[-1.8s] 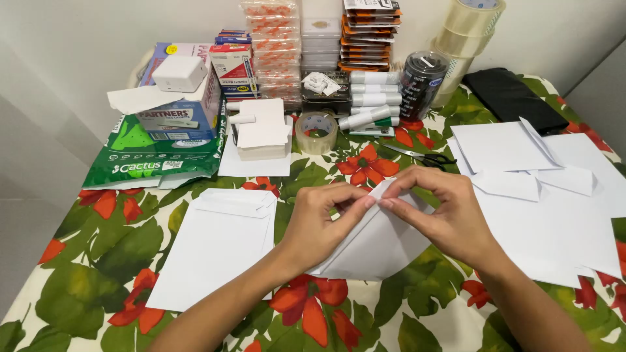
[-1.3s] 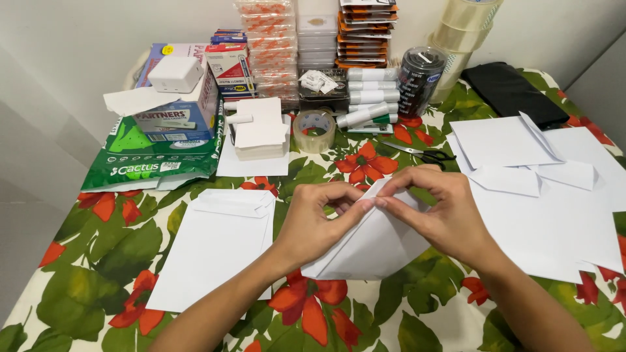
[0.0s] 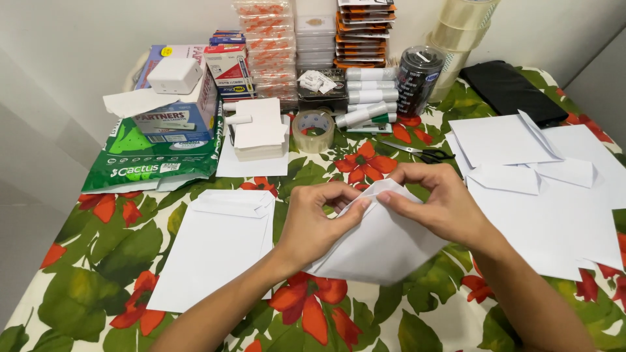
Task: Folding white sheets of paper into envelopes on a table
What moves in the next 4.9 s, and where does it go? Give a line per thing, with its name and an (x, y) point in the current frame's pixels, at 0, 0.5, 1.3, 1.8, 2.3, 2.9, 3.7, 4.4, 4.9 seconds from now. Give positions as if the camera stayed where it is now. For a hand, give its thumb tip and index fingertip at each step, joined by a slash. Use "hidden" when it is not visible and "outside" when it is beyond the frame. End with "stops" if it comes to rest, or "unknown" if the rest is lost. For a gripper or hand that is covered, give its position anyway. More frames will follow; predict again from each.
white paper envelope: (378, 238) (378, 240) (403, 226) (428, 219) (397, 239) (392, 236) stops
left hand: (363, 203)/(368, 200) (365, 208)/(369, 204) (374, 228)/(342, 234) (371, 223)/(348, 231) (344, 236)/(341, 215) (348, 246)/(348, 205) (347, 250)/(356, 201) (344, 259)/(356, 199) (343, 259)/(355, 197)
right hand: (383, 199)/(382, 198) (382, 203)/(382, 202) (405, 177)/(412, 185) (422, 155)/(432, 162) (367, 195)/(366, 195) (354, 202)/(358, 179) (362, 219)/(355, 210) (364, 248)/(349, 234) (371, 219)/(357, 208)

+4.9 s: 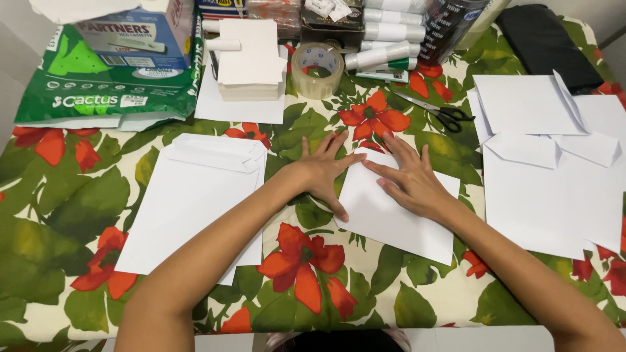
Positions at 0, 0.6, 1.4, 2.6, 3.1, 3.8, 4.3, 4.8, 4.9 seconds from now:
white paper envelope: (397, 205) (399, 200) (399, 205) (401, 208) (384, 196) (376, 183) (369, 189) (407, 206) (420, 213)
left hand: (346, 225)/(363, 155) (346, 226)/(364, 156) (343, 228)/(363, 155) (342, 221)/(354, 145) (346, 148)/(341, 147) (344, 146)/(341, 140) (335, 142)/(333, 146) (361, 193)/(361, 192) (361, 207)/(367, 170)
right hand: (379, 182)/(363, 167) (391, 234)/(349, 219) (384, 182)/(364, 165) (403, 159)/(409, 152) (424, 150)/(429, 141) (422, 151)/(426, 143) (418, 159)/(419, 144) (437, 148)/(427, 137) (433, 152)/(423, 142)

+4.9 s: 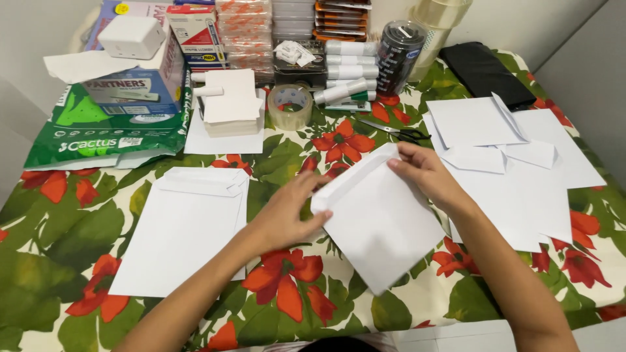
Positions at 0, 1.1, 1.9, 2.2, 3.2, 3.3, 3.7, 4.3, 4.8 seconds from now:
white paper envelope: (379, 217) (389, 238) (389, 239) (388, 238) (391, 239) (391, 240) (392, 239) (391, 241) (391, 255)
left hand: (327, 215)/(330, 184) (343, 291)/(339, 240) (358, 256)/(349, 218) (366, 240)/(354, 208) (362, 232)/(354, 206) (362, 234)/(356, 207) (376, 229)/(360, 196) (360, 280)/(338, 246) (333, 262)/(316, 212)
right hand: (385, 165)/(377, 158) (356, 193)/(358, 190) (355, 196)/(360, 188) (355, 195)/(361, 186) (375, 206)/(361, 195) (381, 200)/(368, 189) (383, 208)/(361, 195) (387, 205)/(362, 195) (373, 203)/(375, 191)

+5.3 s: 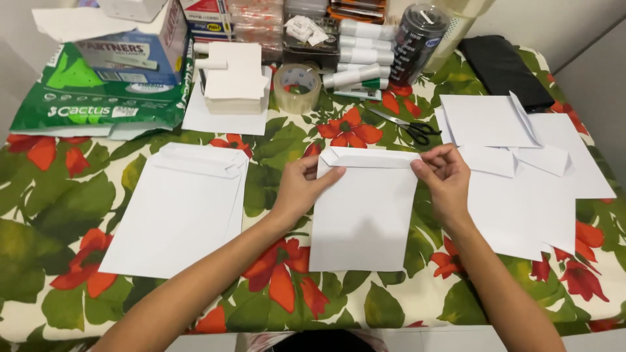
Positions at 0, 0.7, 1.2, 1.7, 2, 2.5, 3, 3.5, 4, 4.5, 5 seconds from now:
white paper envelope: (364, 208) (358, 207) (354, 209) (353, 214) (351, 212) (347, 206) (348, 201) (356, 198) (355, 198) (351, 208) (359, 211)
left hand: (346, 171)/(338, 160) (333, 159)/(328, 163) (331, 158)/(325, 163) (333, 162)/(327, 165) (327, 161)/(321, 167) (323, 156)/(319, 161) (320, 152)/(317, 156) (322, 142)/(333, 152) (321, 143)/(332, 152) (326, 154)/(322, 161) (330, 156)/(326, 162)
right hand: (416, 162)/(430, 157) (398, 178)/(402, 173) (397, 179)/(400, 177) (415, 162)/(407, 166) (424, 158)/(411, 163) (416, 165)/(405, 170) (401, 177)/(398, 175) (406, 171)/(403, 169) (406, 170)/(403, 168) (402, 171)/(399, 168) (400, 167)/(400, 166)

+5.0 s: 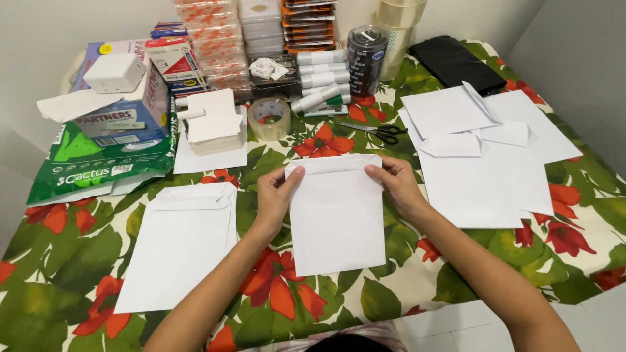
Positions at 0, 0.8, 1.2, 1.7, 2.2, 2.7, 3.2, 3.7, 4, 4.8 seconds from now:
white paper envelope: (336, 213) (337, 215) (340, 217) (350, 220) (353, 221) (379, 222) (381, 228) (381, 233) (383, 236) (383, 237)
left hand: (302, 170)/(300, 176) (302, 171)/(301, 178) (301, 177)/(301, 180) (311, 183)/(312, 189) (312, 184)/(313, 195) (321, 196)/(321, 184) (336, 269)/(335, 234) (338, 273)/(334, 233) stops
right hand: (362, 166)/(362, 165) (385, 158)/(374, 165) (381, 149)/(371, 158) (387, 149)/(383, 174) (385, 150)/(384, 176) (380, 151)/(386, 172) (349, 182)/(349, 176) (352, 193)/(354, 191) stops

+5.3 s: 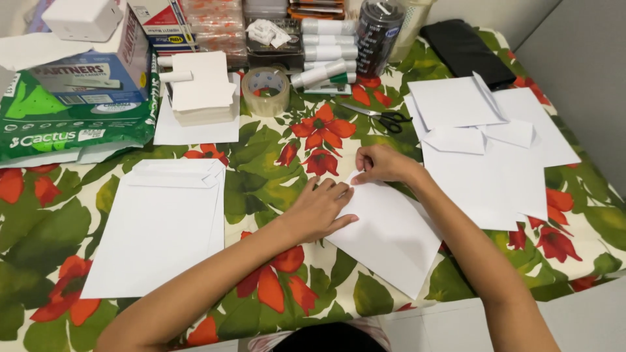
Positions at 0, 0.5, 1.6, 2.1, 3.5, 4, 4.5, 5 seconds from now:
white paper envelope: (384, 232) (384, 231) (383, 233) (381, 235) (322, 244) (318, 252) (168, 219) (111, 233)
left hand: (356, 217)/(352, 193) (352, 215)/(351, 195) (362, 231)/(351, 195) (343, 268)/(329, 226) (284, 193)/(283, 195) (279, 194)/(278, 197) (131, 176)/(122, 169) (155, 179)/(144, 157)
right hand: (356, 185)/(361, 172) (375, 193)/(350, 170) (379, 202)/(360, 179) (376, 201)/(359, 182) (358, 197)/(363, 203) (360, 212)/(366, 216) (375, 184)/(368, 169) (495, 129)/(497, 129)

